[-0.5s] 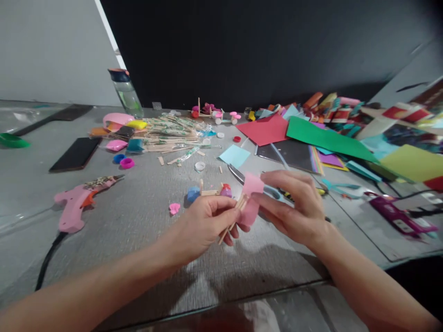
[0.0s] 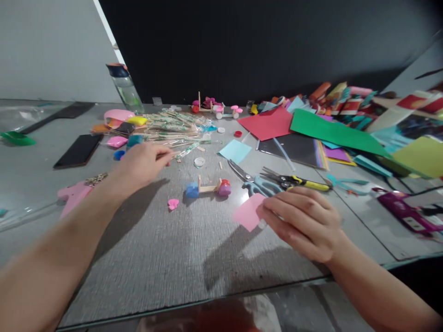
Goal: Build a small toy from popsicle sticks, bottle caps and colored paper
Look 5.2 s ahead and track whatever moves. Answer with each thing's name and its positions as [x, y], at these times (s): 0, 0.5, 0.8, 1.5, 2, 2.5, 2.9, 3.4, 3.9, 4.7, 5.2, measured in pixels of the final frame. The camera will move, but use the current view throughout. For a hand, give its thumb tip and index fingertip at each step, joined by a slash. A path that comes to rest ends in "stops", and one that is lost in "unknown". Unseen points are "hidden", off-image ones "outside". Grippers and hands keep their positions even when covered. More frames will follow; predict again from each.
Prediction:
pink paper piece: [251, 212] [254, 239] [261, 248] [217, 243] [218, 244] [217, 231] [218, 221] stops
small bunch of thin wooden sticks: [185, 187] [163, 174] stops
right hand: [266, 214]/[262, 219] [274, 237]/[262, 246] [267, 234]/[269, 250] [239, 257]/[239, 247] [238, 250]/[235, 246] [238, 230]/[236, 234] [237, 218]/[237, 224] [238, 213]/[240, 219] [237, 209]/[243, 217] stops

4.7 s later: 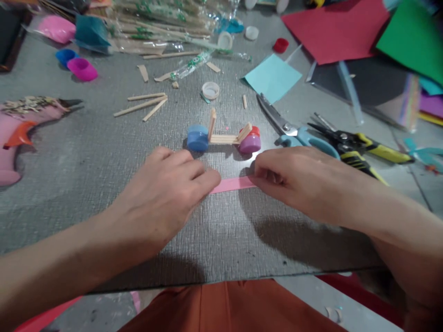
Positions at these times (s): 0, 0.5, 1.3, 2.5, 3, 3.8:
pink paper piece: [229, 184] [228, 183] [229, 182] [205, 191] [205, 184] [210, 247]
left hand: [202, 188]/[207, 193] [206, 194]/[233, 183] [207, 192]/[229, 183] [210, 270]/[203, 210] [147, 244]/[157, 217] [268, 199]/[245, 202]
right hand: [258, 176]/[269, 186] [261, 174]/[267, 184] [281, 202]/[259, 181] [285, 206]/[258, 184] [272, 200]/[263, 194] [279, 191]/[264, 194]

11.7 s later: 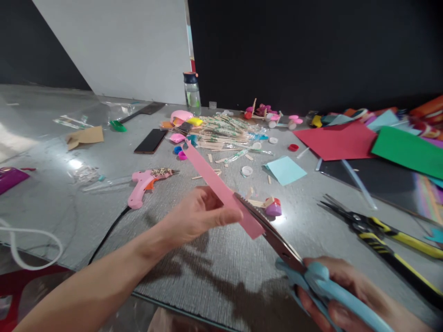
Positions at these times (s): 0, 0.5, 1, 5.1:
pink paper piece: [221, 189] [223, 193] [224, 194] [237, 209]
left hand: [247, 214]/[248, 212] [241, 200]/[235, 209] [242, 205]/[234, 214] [249, 224]/[243, 221]

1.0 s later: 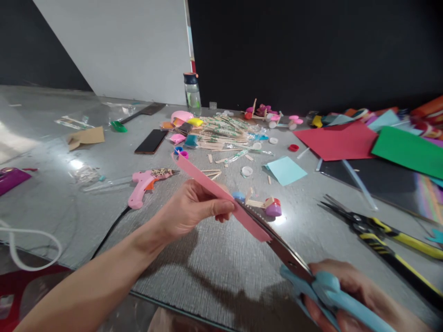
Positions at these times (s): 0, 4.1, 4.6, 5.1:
pink paper piece: [223, 195] [236, 210] [237, 211] [240, 219]
left hand: [241, 205]/[233, 214] [249, 225]/[242, 222] [248, 225]/[244, 224] [251, 232]/[248, 232]

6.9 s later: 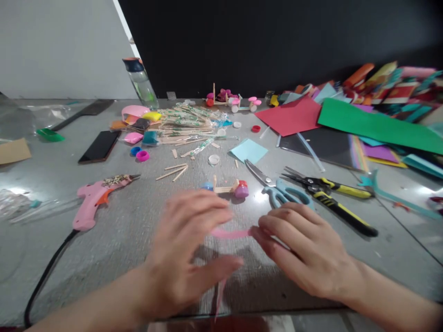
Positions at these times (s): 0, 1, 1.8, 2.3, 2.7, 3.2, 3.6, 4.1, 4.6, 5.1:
pink paper piece: [227, 234] [240, 263] [229, 236] [235, 228] [225, 228] [205, 190] [213, 193] [218, 196] [211, 195] [218, 204]
left hand: [234, 250]/[227, 220] [245, 239]/[244, 238] [237, 237]/[236, 227] [245, 252]/[240, 234] [226, 223]/[225, 231] [207, 177]/[194, 189] [210, 177]/[200, 185] [217, 177]/[217, 182] [214, 177]/[217, 184] [220, 185]/[217, 192]
right hand: [265, 236]/[257, 238] [248, 240]/[249, 238] [246, 230]/[244, 233] [260, 229]/[254, 233] [253, 223]/[255, 232] [230, 184]/[232, 189] stops

